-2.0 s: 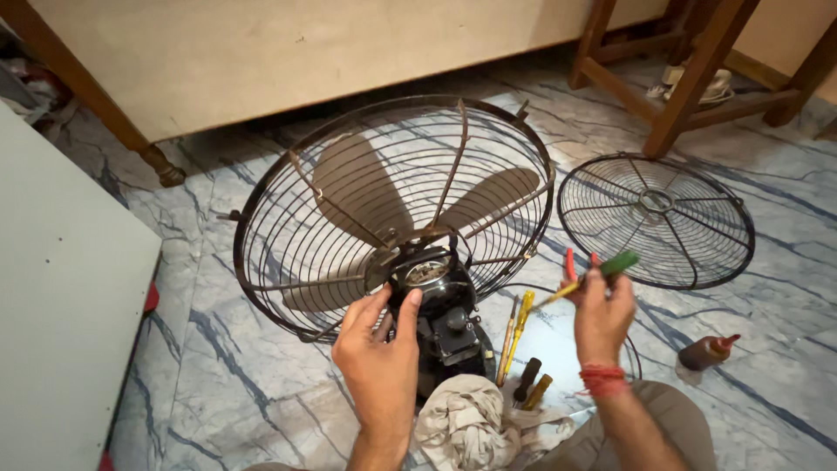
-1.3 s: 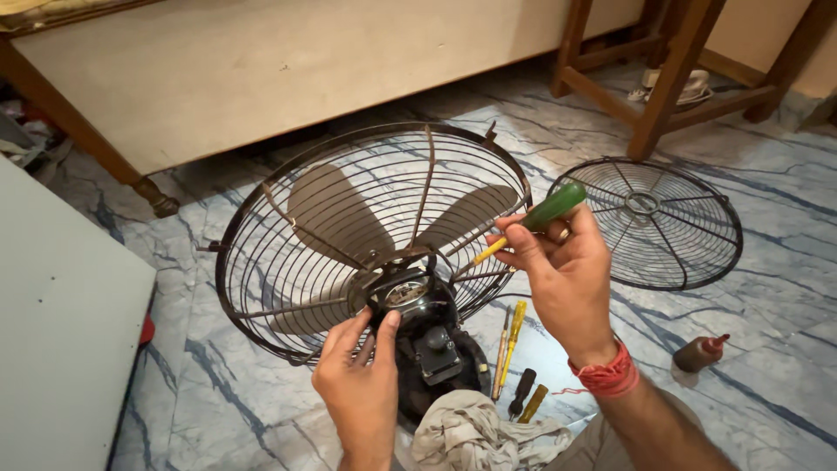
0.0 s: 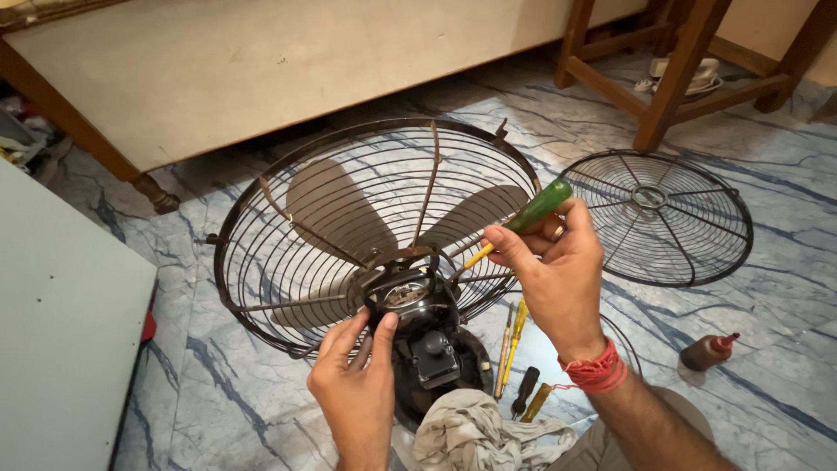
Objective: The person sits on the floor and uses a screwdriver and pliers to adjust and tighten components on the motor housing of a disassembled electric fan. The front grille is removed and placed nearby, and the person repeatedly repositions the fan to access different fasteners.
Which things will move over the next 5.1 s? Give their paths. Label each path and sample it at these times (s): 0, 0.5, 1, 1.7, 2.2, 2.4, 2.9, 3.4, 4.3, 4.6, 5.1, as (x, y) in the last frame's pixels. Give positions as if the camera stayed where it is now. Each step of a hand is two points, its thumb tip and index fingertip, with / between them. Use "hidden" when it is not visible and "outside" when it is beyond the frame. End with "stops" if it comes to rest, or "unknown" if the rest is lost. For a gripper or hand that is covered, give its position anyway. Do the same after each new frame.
green-handled screwdriver with yellow shaft: (513, 228) (510, 230) (501, 228) (492, 226) (488, 227) (484, 229) (479, 234) (492, 261) (502, 263) (500, 262) (489, 252)
right hand: (497, 229)/(526, 210) (490, 232)/(523, 215) (522, 212)/(537, 152) (500, 190)/(509, 183) (510, 191)/(505, 169) (510, 192)/(504, 167) (485, 209)/(495, 189) (492, 276)/(497, 248) (532, 266)/(512, 248) (526, 267)/(508, 246) (501, 260)/(496, 239)

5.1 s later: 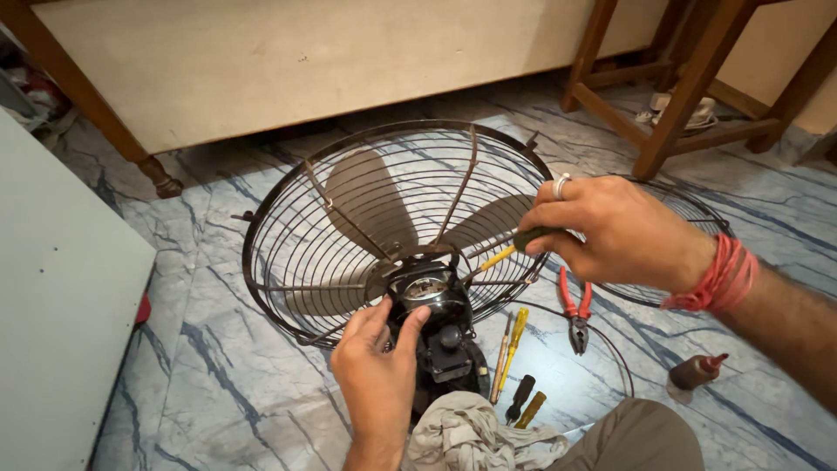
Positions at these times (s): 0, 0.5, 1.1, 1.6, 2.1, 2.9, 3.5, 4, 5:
green-handled screwdriver with yellow shaft: (521, 243) (517, 241) (520, 244) (540, 250) (492, 273) (497, 274) (522, 267) (550, 266) (540, 291)
left hand: (422, 310)/(387, 297) (420, 314)/(387, 297) (418, 310)/(386, 294) (417, 314)/(390, 296) (416, 316)/(390, 297) (407, 317)/(391, 297) (393, 302)/(388, 297) (388, 303)/(383, 297) (384, 308)/(379, 294)
right hand: (532, 251)/(528, 232) (527, 249)/(519, 232) (514, 241)/(519, 232) (537, 274)/(551, 265) (470, 281)/(489, 278) (475, 280)/(496, 284) (495, 277)/(512, 279) (544, 278)/(545, 259) (543, 317)/(531, 287)

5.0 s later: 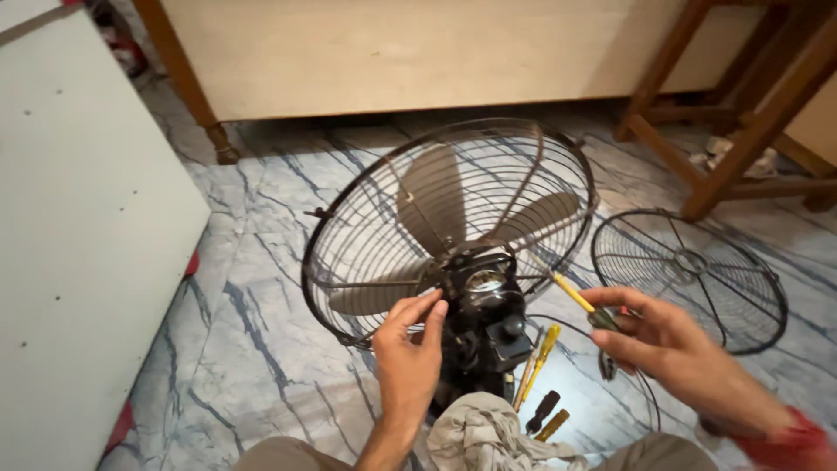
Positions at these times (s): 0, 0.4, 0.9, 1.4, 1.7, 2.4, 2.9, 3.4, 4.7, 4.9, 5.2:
black table fan: (467, 264) (454, 259) (431, 266) (447, 258) (448, 258) (448, 261) (441, 263) stops
green-handled screwdriver with yellow shaft: (592, 311) (586, 229) (496, 196) (469, 194) (464, 204) (502, 224) (491, 249) (491, 246) (487, 245) stops
left hand: (443, 301)/(438, 287) (438, 307)/(433, 293) (541, 299)/(495, 262) (457, 286)/(452, 274) (456, 290)/(454, 280) (464, 297)/(456, 284) (463, 298)/(456, 284) (452, 289)/(452, 282) (469, 306)/(446, 280) (449, 294)/(445, 280) (438, 287)/(442, 276)
right hand: (593, 337)/(584, 306) (600, 229)/(620, 182) (502, 154)/(500, 105) (481, 153)/(473, 116) (475, 171)/(471, 137) (483, 250)/(492, 224) (481, 272)/(473, 254) (487, 264)/(473, 251) (475, 258)/(467, 242) (472, 268)/(470, 248) (471, 260)/(462, 245)

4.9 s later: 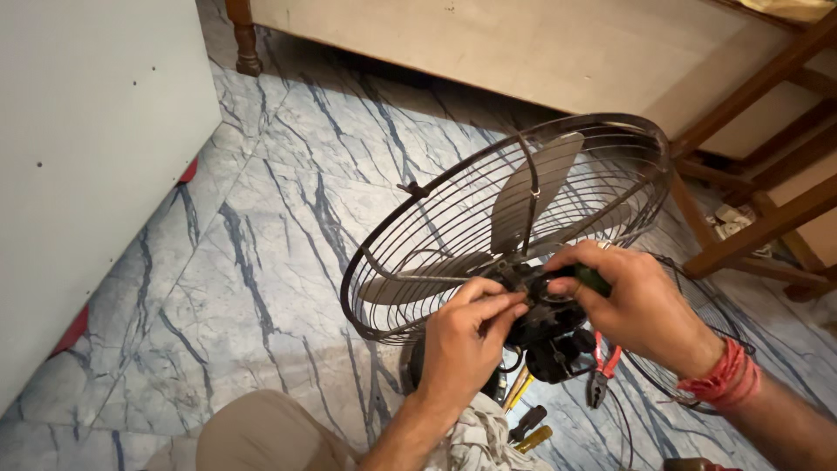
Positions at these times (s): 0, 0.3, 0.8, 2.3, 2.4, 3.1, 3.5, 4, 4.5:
black table fan: (521, 272) (522, 274) (545, 278) (546, 285) (548, 285) (553, 283) (561, 283) (557, 283) (546, 280)
green-handled screwdriver with yellow shaft: (578, 273) (577, 272) (577, 268) (629, 319) (618, 330) (611, 342) stops
left hand: (522, 310)/(520, 293) (514, 299)/(519, 288) (519, 303)/(523, 291) (531, 317)/(530, 302) (531, 316)/(532, 301) (530, 309)/(524, 300) (533, 312)/(531, 298) (517, 308)/(518, 305) (502, 307)/(505, 310)
right hand: (550, 289)/(552, 266) (557, 280)/(551, 261) (553, 279)/(556, 262) (567, 320)/(600, 276) (563, 328)/(594, 282) (556, 337)/(590, 299) (556, 335)/(617, 289) (557, 336)/(628, 290) (551, 337)/(621, 296)

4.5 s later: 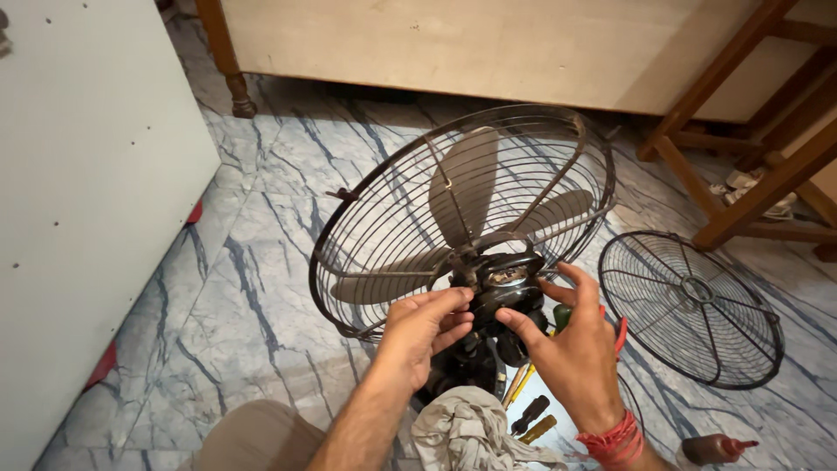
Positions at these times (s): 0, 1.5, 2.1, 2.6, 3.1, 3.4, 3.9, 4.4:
black table fan: (479, 262) (446, 278) (445, 296) (471, 288) (663, 323) (512, 314) (473, 306) (484, 320)
green-handled screwdriver with yellow shaft: (562, 315) (570, 322) (651, 361) (620, 350) (637, 410) (621, 384) (565, 311) (577, 300)
left hand: (461, 293)/(468, 295) (479, 296)/(452, 309) (521, 402)/(450, 342) (427, 382)/(360, 325) (561, 198)/(588, 121) (499, 258)/(554, 248) (500, 265)/(526, 269) (503, 276)/(515, 270)
right hand: (503, 315)/(568, 266) (607, 293)/(608, 271) (721, 337)/(737, 325) (671, 393)/(653, 382) (643, 460)/(606, 420) (585, 396)/(582, 394) (505, 320)/(547, 308) (520, 321)/(551, 300)

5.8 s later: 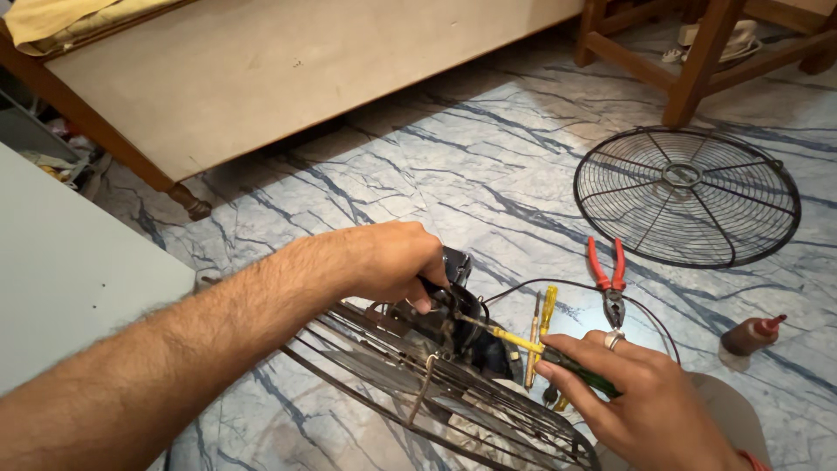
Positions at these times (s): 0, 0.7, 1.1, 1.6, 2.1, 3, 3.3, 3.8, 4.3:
green-handled screwdriver with yellow shaft: (545, 353) (541, 336) (542, 330) (549, 324) (542, 329) (535, 329) stops
right hand: (551, 378)/(549, 345) (540, 343)/(553, 357) (535, 345)/(542, 328) (568, 358)/(563, 325) (556, 359)/(553, 330) (515, 325)/(540, 336) (529, 346)/(556, 337) (514, 332)/(533, 326) (519, 321)/(551, 336)

